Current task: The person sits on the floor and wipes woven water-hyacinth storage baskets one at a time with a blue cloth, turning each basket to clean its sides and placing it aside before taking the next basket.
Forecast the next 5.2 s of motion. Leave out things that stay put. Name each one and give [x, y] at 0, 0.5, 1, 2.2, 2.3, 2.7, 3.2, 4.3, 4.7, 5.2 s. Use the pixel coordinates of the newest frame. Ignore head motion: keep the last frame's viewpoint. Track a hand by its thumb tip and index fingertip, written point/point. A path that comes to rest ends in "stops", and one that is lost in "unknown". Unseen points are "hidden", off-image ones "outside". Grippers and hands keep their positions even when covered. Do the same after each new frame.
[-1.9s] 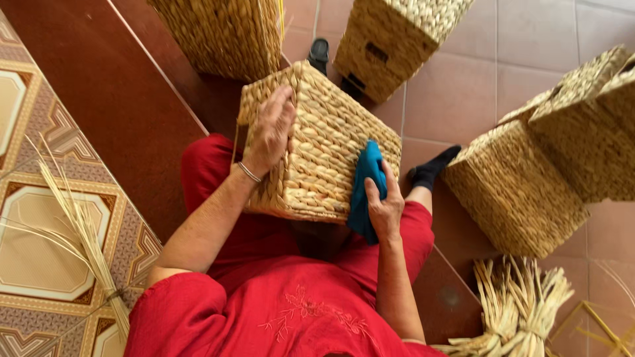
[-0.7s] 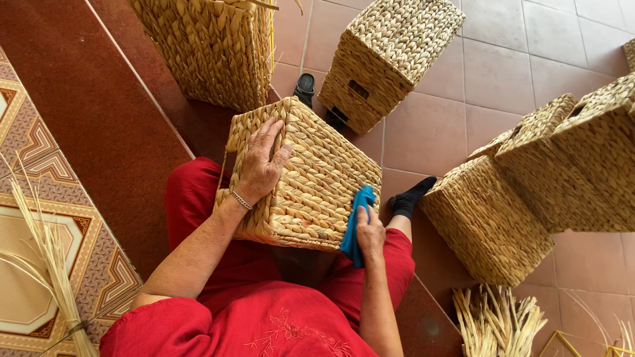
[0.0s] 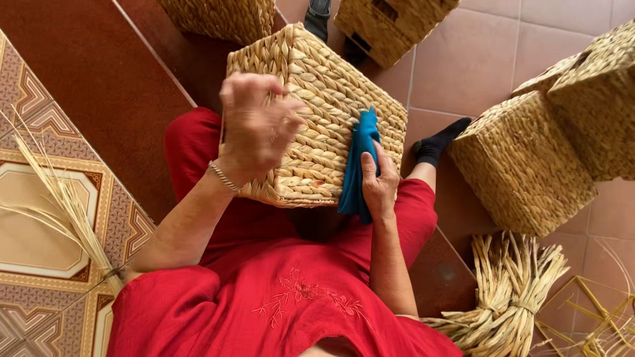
woven water-hyacinth basket: [313, 121] [316, 128] [315, 127] [319, 139] [316, 136] [315, 126] [322, 129] [308, 118] [301, 117] [308, 117]
blue cloth: [361, 162] [359, 164] [360, 162] [309, 112] [341, 112] [393, 164] [290, 133] [332, 146] [334, 134] [323, 131]
left hand: [299, 118]/[294, 107] [306, 108]/[297, 75] [300, 110]/[289, 67] [282, 104]/[280, 70] [287, 107]/[283, 71] [289, 107]/[285, 75] [270, 103]/[278, 77] [272, 73]/[267, 45] [230, 14]/outside [258, 3]/outside
right hand: [365, 154]/[373, 140] [365, 157]/[373, 142] [366, 157]/[375, 144] [308, 127]/[321, 95] [338, 115]/[351, 93] [397, 145]/[405, 145] [291, 168]/[304, 137] [326, 164]/[341, 135] [333, 148]/[339, 126] [319, 149]/[330, 119]

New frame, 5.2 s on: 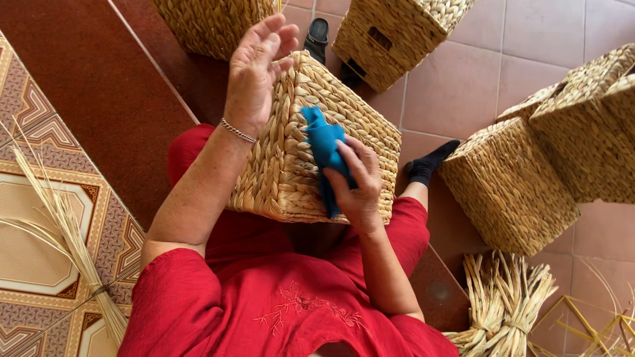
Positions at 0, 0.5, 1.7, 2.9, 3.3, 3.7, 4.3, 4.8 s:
blue cloth: [326, 154] [311, 165] [311, 165] [378, 144] [370, 153] [308, 142] [354, 152] [388, 174]
left hand: [272, 38]/[279, 19] [323, 89]/[330, 72] [324, 96]/[323, 105] [278, 124]/[277, 99] [273, 108]/[271, 85] [246, 24]/[243, 3] [290, 65]/[279, 31] [299, 126]/[286, 87]
right hand: [322, 171]/[334, 143] [347, 113]/[334, 100] [359, 67]/[337, 81] [373, 164]/[390, 151] [365, 162]/[381, 154] [308, 178]/[327, 141] [354, 171]/[366, 153] [380, 175]/[393, 165]

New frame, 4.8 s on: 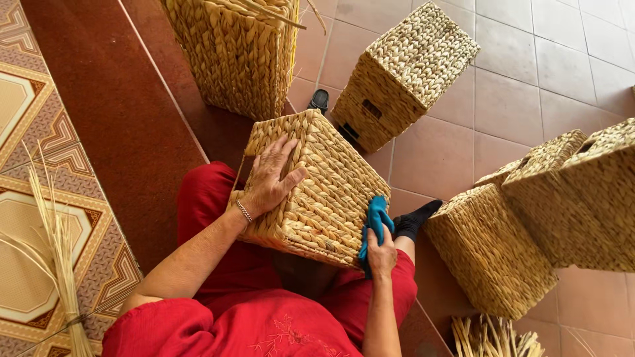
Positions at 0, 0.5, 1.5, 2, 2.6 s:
woven water-hyacinth basket: [308, 190] [310, 188] [323, 198] [310, 197] [305, 190]
blue cloth: [376, 226] [331, 202] [335, 181] [378, 225] [325, 205]
left hand: [301, 172]/[293, 141] [303, 91]/[298, 65] [308, 185]/[301, 155] [280, 187]/[274, 157] [273, 182]/[267, 155]
right hand: [369, 226]/[381, 219] [325, 221]/[339, 202] [332, 202]/[348, 188] [376, 221]/[388, 221] [322, 220]/[336, 205]

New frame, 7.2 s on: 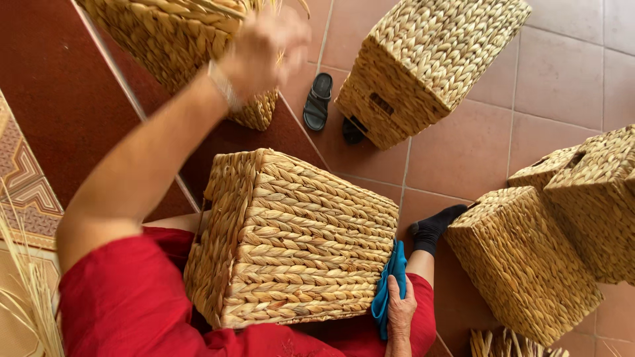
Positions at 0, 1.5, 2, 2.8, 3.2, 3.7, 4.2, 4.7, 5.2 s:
woven water-hyacinth basket: [290, 241] [304, 224] [301, 215] [301, 220] [325, 230] [349, 242] [355, 237] stops
blue cloth: [390, 286] [398, 249] [282, 231] [397, 274] [414, 287] [445, 293] [403, 229] [372, 224] [267, 240]
right hand: [392, 275]/[397, 269] [397, 240]/[411, 234] [287, 267]/[300, 246] [401, 251]/[397, 245] [426, 263]/[420, 254] [462, 287]/[466, 277] [380, 241]/[401, 232] [376, 240]/[384, 231] [272, 263]/[283, 251]

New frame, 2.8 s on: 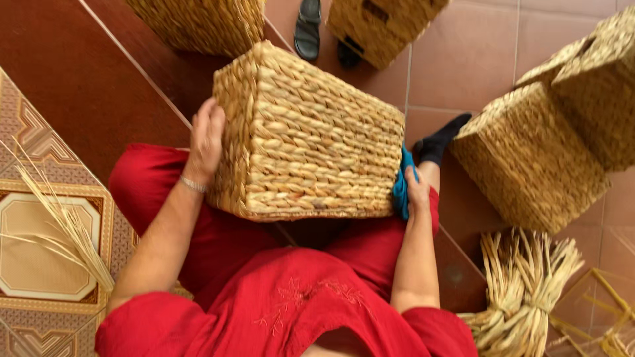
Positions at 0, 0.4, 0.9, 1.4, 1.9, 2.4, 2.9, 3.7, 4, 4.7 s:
woven water-hyacinth basket: [303, 136] [327, 137] [352, 150] [358, 146] [363, 150] [363, 147] [350, 146] [346, 152] [349, 155] [355, 131]
blue cloth: [404, 180] [420, 186] [451, 188] [404, 125] [373, 127] [272, 152] [453, 139] [455, 165] [457, 178] [456, 156]
left hand: [220, 115]/[215, 101] [226, 115]/[226, 86] [270, 155]/[253, 129] [260, 155]/[266, 140] [270, 159]/[276, 146] [264, 158]/[277, 146] [262, 153]/[268, 141] [259, 150]/[268, 140] [254, 144]/[276, 136] [257, 77]/[279, 84]
right hand: [405, 157]/[402, 154] [431, 161]/[424, 155] [468, 178]/[471, 171] [382, 142]/[403, 128] [378, 142]/[386, 130] [280, 175]/[289, 161] [437, 139]/[461, 133] [446, 164]/[472, 158] [467, 168]/[467, 155] [475, 149]/[465, 137]

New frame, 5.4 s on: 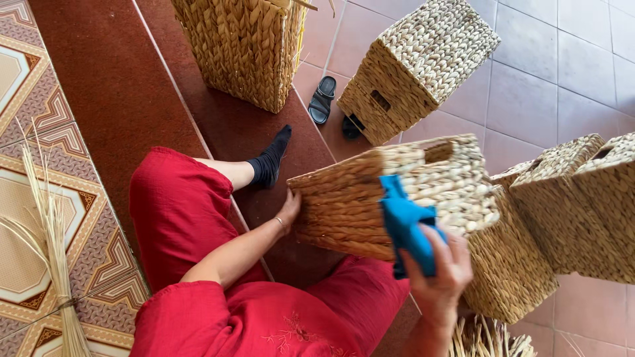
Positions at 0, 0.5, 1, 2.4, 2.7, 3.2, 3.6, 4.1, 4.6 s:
woven water-hyacinth basket: [387, 198] [372, 217] [375, 245] [374, 246] [377, 247] [371, 249] [384, 244] [371, 243] [370, 226]
blue cloth: [409, 226] [336, 242] [374, 222] [460, 224] [398, 232] [431, 243] [347, 266] [421, 204] [399, 205]
left hand: [302, 185]/[293, 183] [328, 189]/[326, 190] [363, 202]/[358, 208] [357, 211]/[338, 223] [357, 216]/[346, 230] [355, 236]/[347, 250] [345, 220]/[347, 231] [347, 212]/[357, 204] [342, 198]/[351, 192]
right hand: [407, 250]/[426, 229] [344, 260]/[352, 236] [350, 252]/[369, 224] [446, 224]/[476, 222] [376, 252]/[404, 242] [419, 250]/[453, 243] [321, 294]/[355, 272] [404, 217]/[438, 211] [395, 214]/[422, 203]

